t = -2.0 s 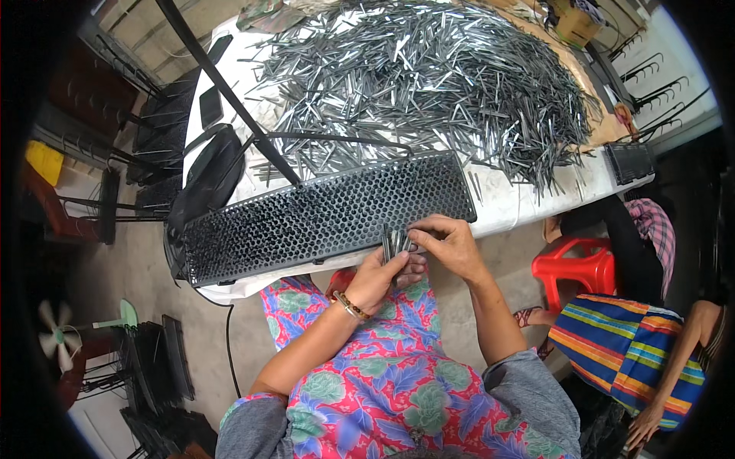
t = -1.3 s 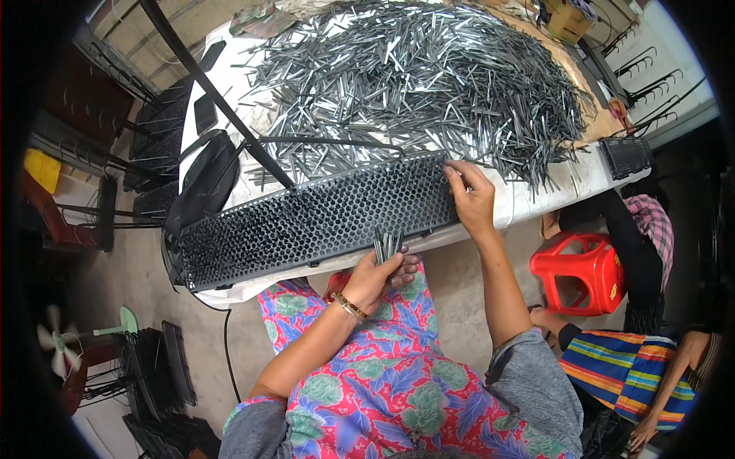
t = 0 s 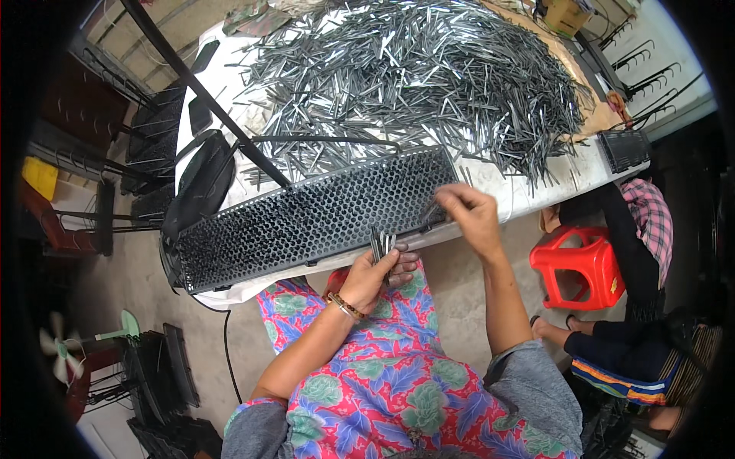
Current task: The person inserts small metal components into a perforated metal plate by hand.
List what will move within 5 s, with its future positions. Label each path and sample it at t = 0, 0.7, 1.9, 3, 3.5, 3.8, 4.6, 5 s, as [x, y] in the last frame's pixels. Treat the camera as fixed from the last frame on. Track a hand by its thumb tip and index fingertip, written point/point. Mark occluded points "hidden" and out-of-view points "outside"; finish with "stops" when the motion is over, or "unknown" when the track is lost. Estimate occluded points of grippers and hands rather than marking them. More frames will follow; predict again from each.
right hand: [439, 200]/[435, 197] [454, 167]/[451, 160] [402, 204]/[399, 199] [388, 229]/[387, 227] [388, 222]/[386, 218] [398, 216]/[394, 213] [397, 189]/[394, 180] [396, 191]/[395, 181]

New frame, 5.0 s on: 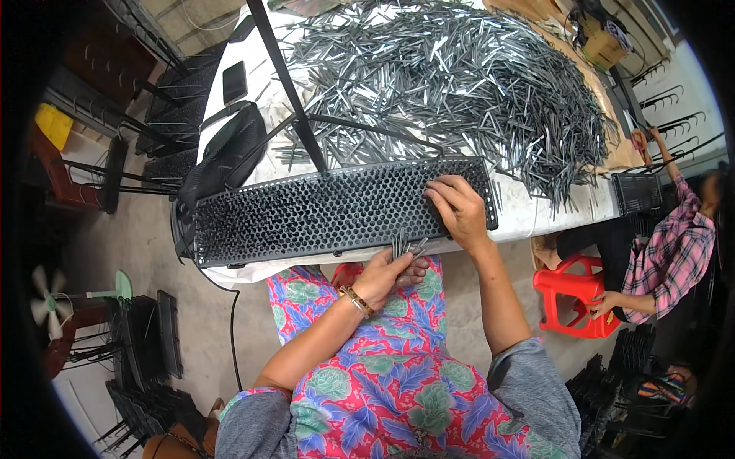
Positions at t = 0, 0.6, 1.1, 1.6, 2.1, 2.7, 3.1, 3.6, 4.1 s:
right hand: [434, 193]/[434, 183] [437, 189]/[437, 181] [431, 204]/[434, 195] [456, 189]/[454, 186] [461, 178]/[459, 174] [446, 193]/[448, 187] [438, 207]/[442, 196] [469, 182]/[467, 178] [467, 183]/[468, 178]

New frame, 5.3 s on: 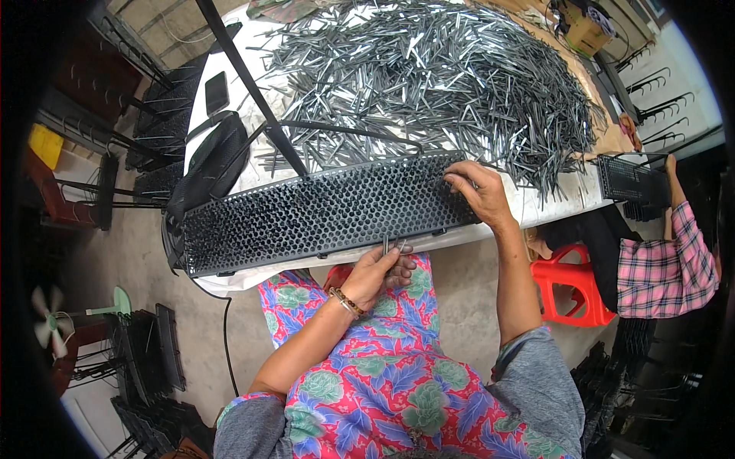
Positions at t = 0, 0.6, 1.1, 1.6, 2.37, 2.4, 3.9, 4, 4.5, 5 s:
right hand: [451, 179]/[450, 173] [442, 189]/[441, 181] [407, 228]/[406, 219] [397, 233]/[395, 232] [396, 191]/[395, 183] [394, 193]/[393, 185] [408, 205]/[405, 202] [412, 193]/[409, 188] stops

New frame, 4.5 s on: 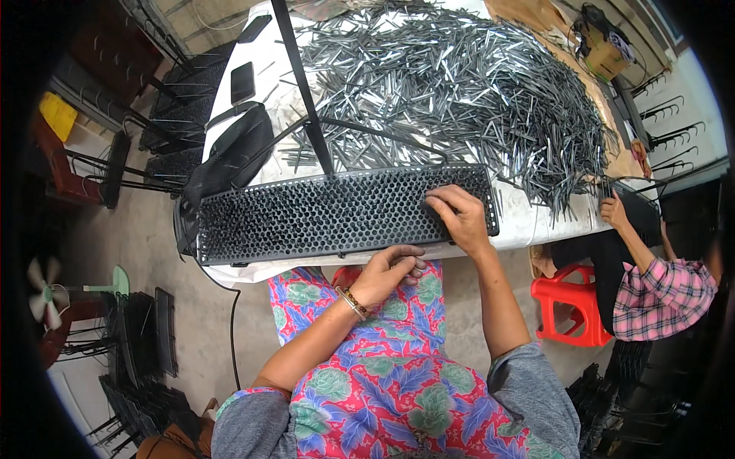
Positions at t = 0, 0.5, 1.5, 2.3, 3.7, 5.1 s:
thick bundle of thin metal strips: hidden hidden hidden [331, 118] [325, 91] [374, 271]
left hand: [413, 258]/[421, 252] [415, 259]/[424, 253] [324, 126]/[297, 127] [343, 130]/[332, 136] [338, 98]/[334, 93] [388, 284]/[393, 270]
right hand: [433, 200]/[432, 193] [432, 204]/[431, 195] [395, 160]/[412, 145] [331, 149]/[341, 135] [445, 131]/[442, 126] [464, 245]/[446, 226]

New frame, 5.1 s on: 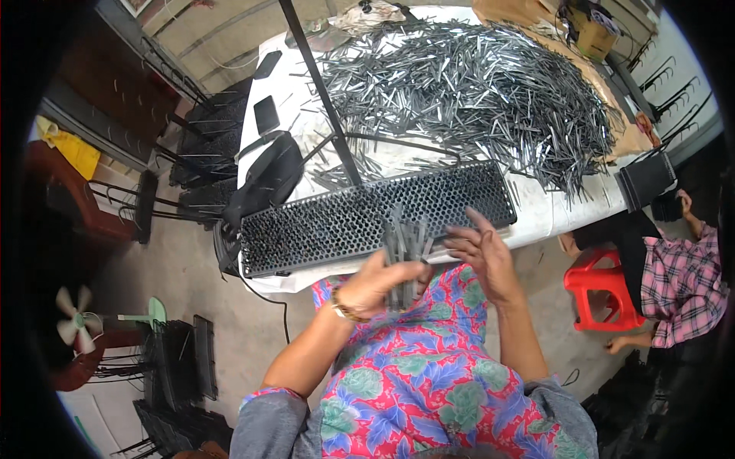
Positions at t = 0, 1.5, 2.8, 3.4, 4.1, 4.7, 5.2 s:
thick bundle of thin metal strips: [405, 257] [422, 274] [419, 274] stops
left hand: [418, 266]/[422, 256] [435, 277]/[437, 270] [434, 274]/[435, 268] [433, 272]/[435, 266] [432, 271]/[435, 263] stops
right hand: [483, 228]/[465, 215] [439, 203]/[438, 194] [452, 195]/[446, 186] [448, 196]/[442, 186] [450, 198]/[444, 189] [448, 201]/[441, 190] [446, 205]/[438, 194]

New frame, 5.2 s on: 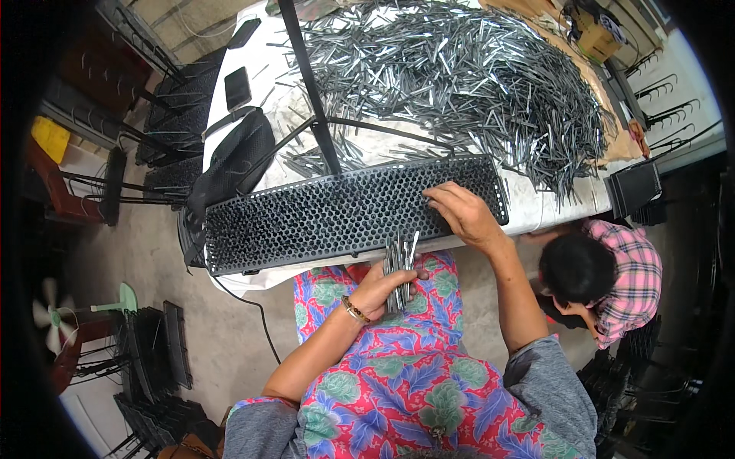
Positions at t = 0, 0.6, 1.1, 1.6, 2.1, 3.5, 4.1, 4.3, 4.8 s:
thick bundle of thin metal strips: [400, 272] [400, 275] [397, 275] [396, 276] [389, 279] [413, 271] [414, 267] [412, 269] [421, 268]
left hand: [414, 273]/[417, 259] [414, 278]/[415, 264] [411, 278]/[412, 267] [411, 275]/[412, 266] [404, 285]/[407, 272] [431, 277]/[432, 265] [429, 271]/[431, 262] [429, 272]/[430, 263] [437, 278]/[434, 263]
right hand: [437, 205]/[430, 192] [437, 201]/[434, 195] [438, 200]/[435, 192] [435, 211]/[433, 200] [412, 243]/[414, 228] [432, 239]/[429, 242] [463, 186]/[463, 182] [446, 196]/[449, 189] [436, 231]/[432, 228]

